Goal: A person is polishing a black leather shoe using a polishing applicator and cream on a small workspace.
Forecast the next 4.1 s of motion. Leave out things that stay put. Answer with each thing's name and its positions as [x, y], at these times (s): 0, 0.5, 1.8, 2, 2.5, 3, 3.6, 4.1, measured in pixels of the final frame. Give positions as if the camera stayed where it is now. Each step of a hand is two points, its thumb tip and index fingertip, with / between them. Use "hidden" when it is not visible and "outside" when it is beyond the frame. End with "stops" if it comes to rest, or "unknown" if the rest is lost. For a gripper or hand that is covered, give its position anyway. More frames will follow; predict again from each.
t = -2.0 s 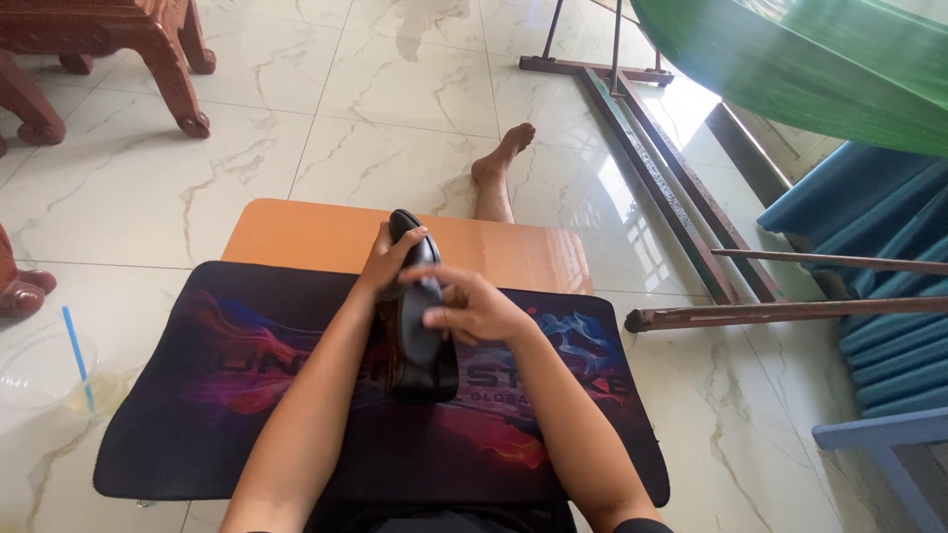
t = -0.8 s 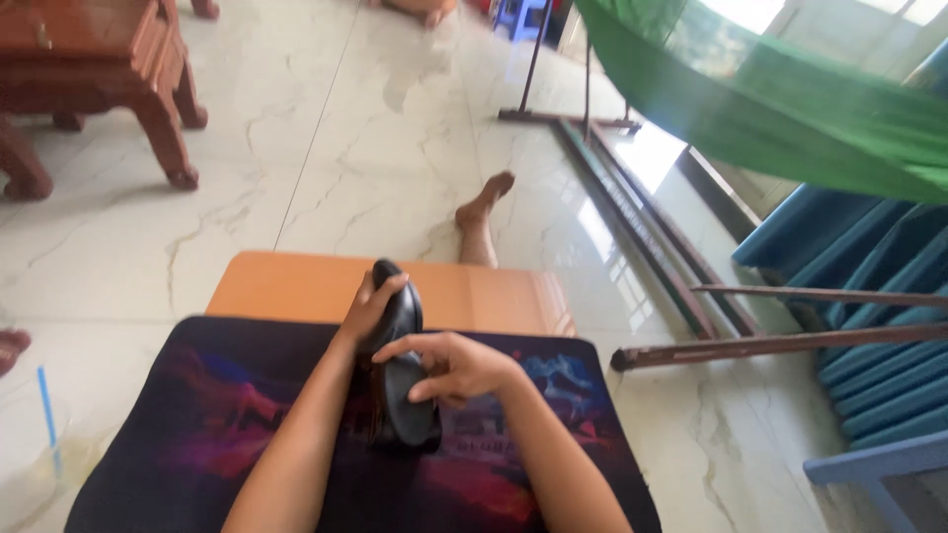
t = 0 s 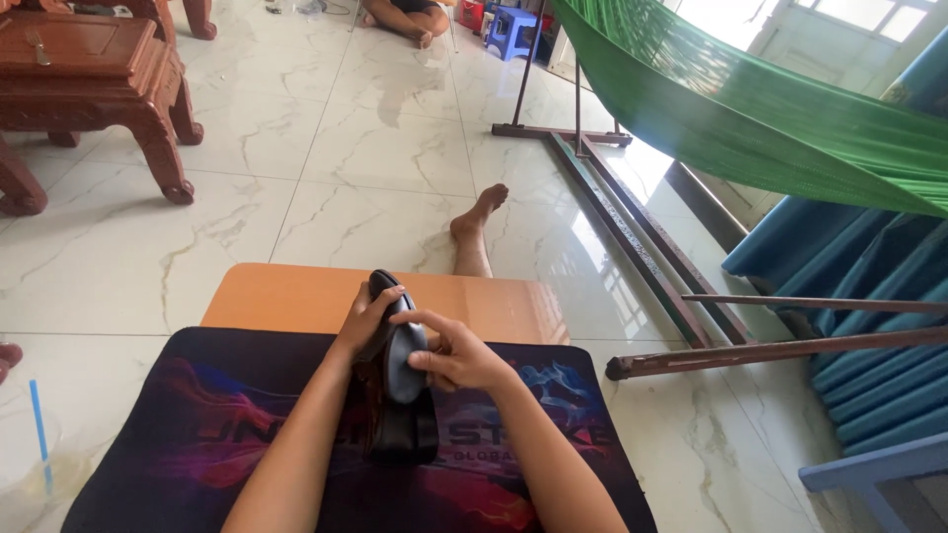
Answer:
black leather shoe: [396, 373] [395, 375] [380, 399] [380, 400] [379, 401] [381, 411] [384, 407] [387, 404]
oval shoe polish applicator: [406, 361] [394, 376] [419, 352] [423, 359] [429, 352] [439, 322] stops
left hand: [407, 283]/[391, 291] [402, 283]/[388, 289] [429, 298]/[421, 310] [432, 304]/[424, 314] [421, 287]/[419, 293] [418, 294]/[428, 302] [426, 299]/[436, 316] [427, 298]/[436, 316]
right hand: [413, 357]/[395, 315] [400, 367]/[380, 325] [426, 343]/[410, 304] [428, 348]/[411, 304] [435, 341]/[417, 306] [449, 314]/[438, 282] stops

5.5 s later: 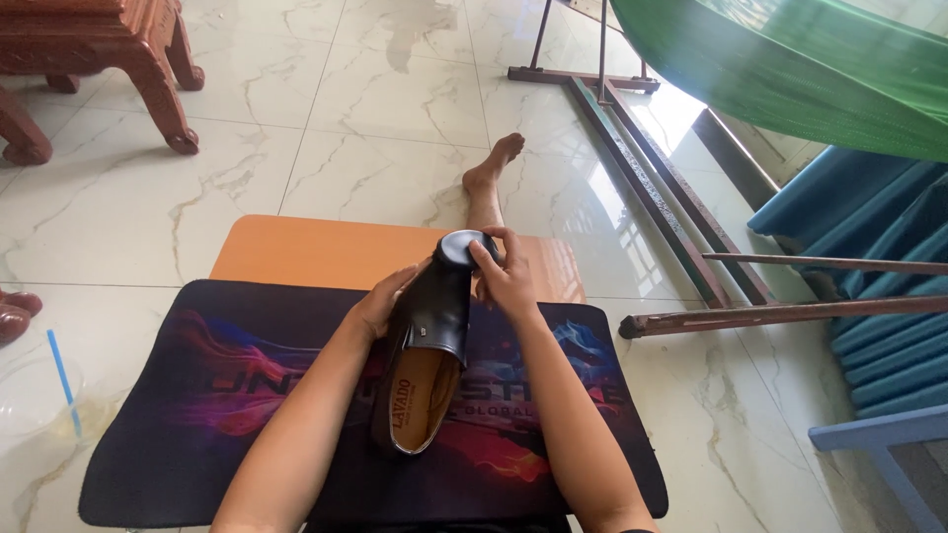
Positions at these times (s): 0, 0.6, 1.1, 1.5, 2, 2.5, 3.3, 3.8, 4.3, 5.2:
black leather shoe: [428, 341] [447, 352] [438, 342] [441, 340] [442, 345] [444, 347] [443, 347] [434, 350] stops
oval shoe polish applicator: [465, 249] [463, 261] [458, 256] [458, 270] [445, 288] [452, 305] [463, 313] [450, 283] [445, 292] [454, 283]
left hand: [418, 259]/[437, 254] [457, 258]/[459, 242] [434, 246]/[445, 224] [428, 253]/[439, 234] [431, 254]/[437, 242] [435, 255]/[435, 243] [436, 255]/[433, 248] [438, 254]/[442, 249] stops
right hand: [478, 244]/[486, 230] [465, 253]/[468, 242] [457, 265]/[462, 232] [448, 278]/[458, 248] [444, 295]/[445, 257] [458, 319]/[446, 280] [469, 343]/[449, 290] [437, 313]/[442, 258] [439, 311]/[445, 274] [439, 298]/[448, 261]

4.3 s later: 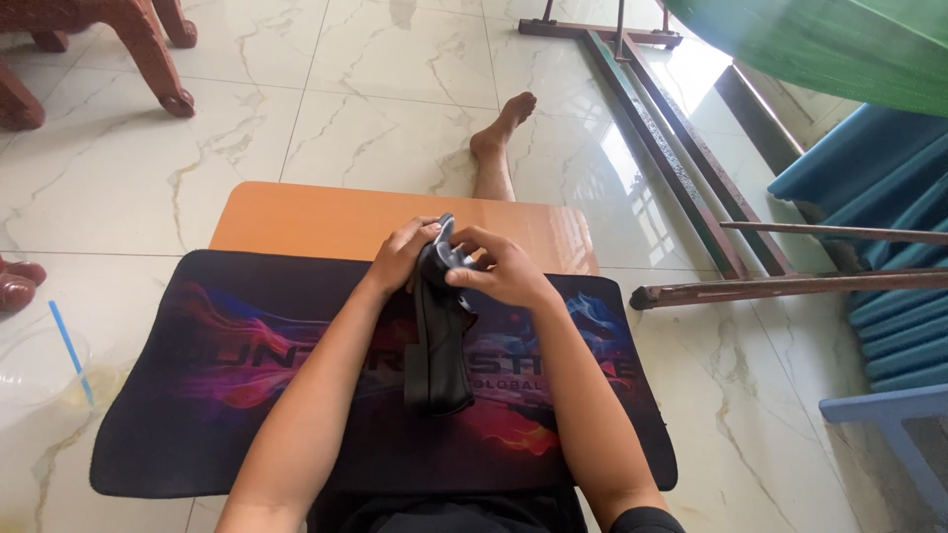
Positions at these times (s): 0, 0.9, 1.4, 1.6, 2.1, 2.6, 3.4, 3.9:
oval shoe polish applicator: [449, 261] [459, 251] [452, 260] [464, 238] [459, 254] [452, 268] [457, 243] [461, 245]
right hand: [443, 281]/[449, 241] [443, 267]/[452, 227] [444, 284]/[446, 236] [444, 255]/[457, 214] [444, 273]/[449, 227] [448, 289]/[443, 242] [447, 264]/[453, 222] [445, 264]/[452, 222]

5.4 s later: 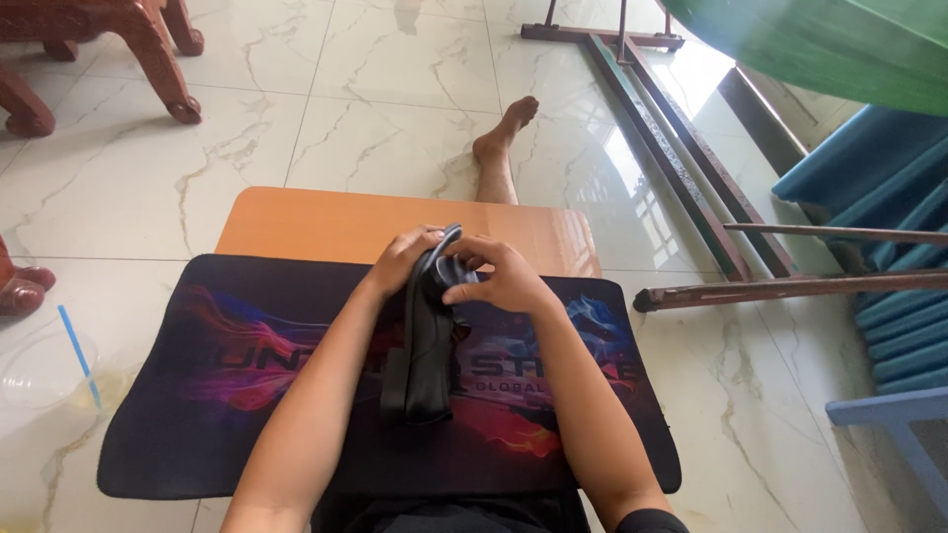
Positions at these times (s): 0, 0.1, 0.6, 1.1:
oval shoe polish applicator: [453, 274] [452, 285] [453, 289] [453, 308]
right hand: [444, 302]/[443, 254] [447, 317]/[439, 265] [451, 319]/[442, 271] [462, 338]/[437, 285]

